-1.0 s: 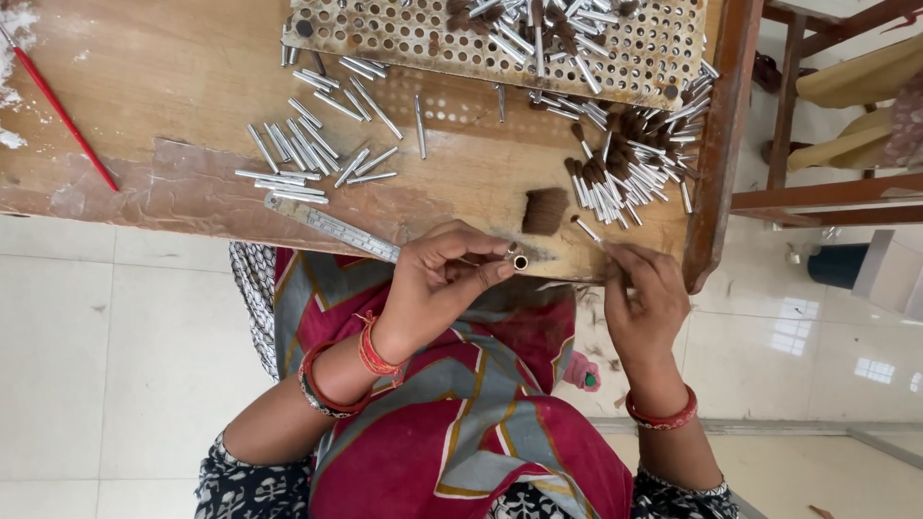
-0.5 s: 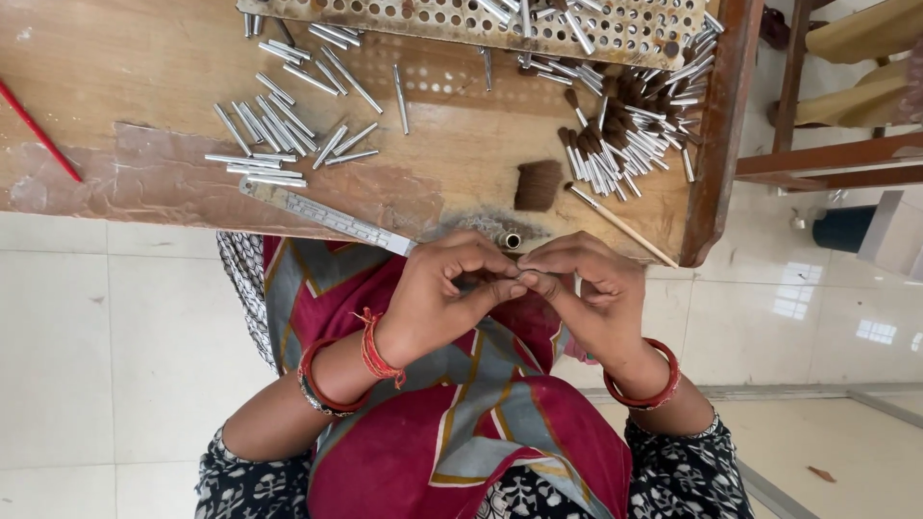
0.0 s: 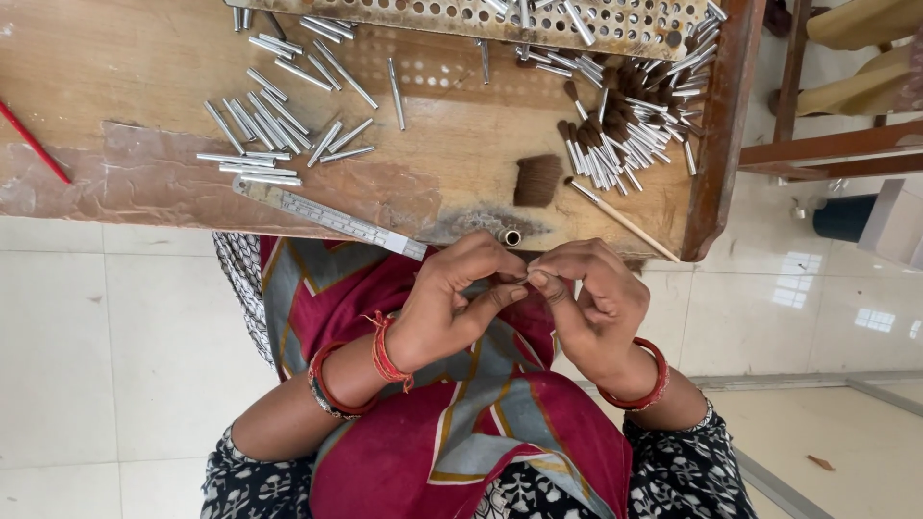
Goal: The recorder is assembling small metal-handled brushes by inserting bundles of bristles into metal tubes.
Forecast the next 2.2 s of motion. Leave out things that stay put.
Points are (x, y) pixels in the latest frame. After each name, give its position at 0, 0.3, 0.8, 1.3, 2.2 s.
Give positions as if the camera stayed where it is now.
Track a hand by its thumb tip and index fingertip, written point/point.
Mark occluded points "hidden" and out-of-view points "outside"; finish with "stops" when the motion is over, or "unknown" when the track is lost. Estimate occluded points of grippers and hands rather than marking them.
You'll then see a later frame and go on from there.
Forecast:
small metal tube with brown bristles: (525, 278) (523, 277) (489, 289) (439, 263) (551, 225)
left hand: (523, 294)/(522, 275) (520, 295)/(519, 276) (449, 315)/(461, 292) (368, 268)/(375, 236) (419, 246)/(409, 217)
right hand: (537, 271)/(543, 271) (536, 274)/(541, 267) (501, 286)/(504, 273) (451, 273)/(441, 257) (554, 233)/(553, 206)

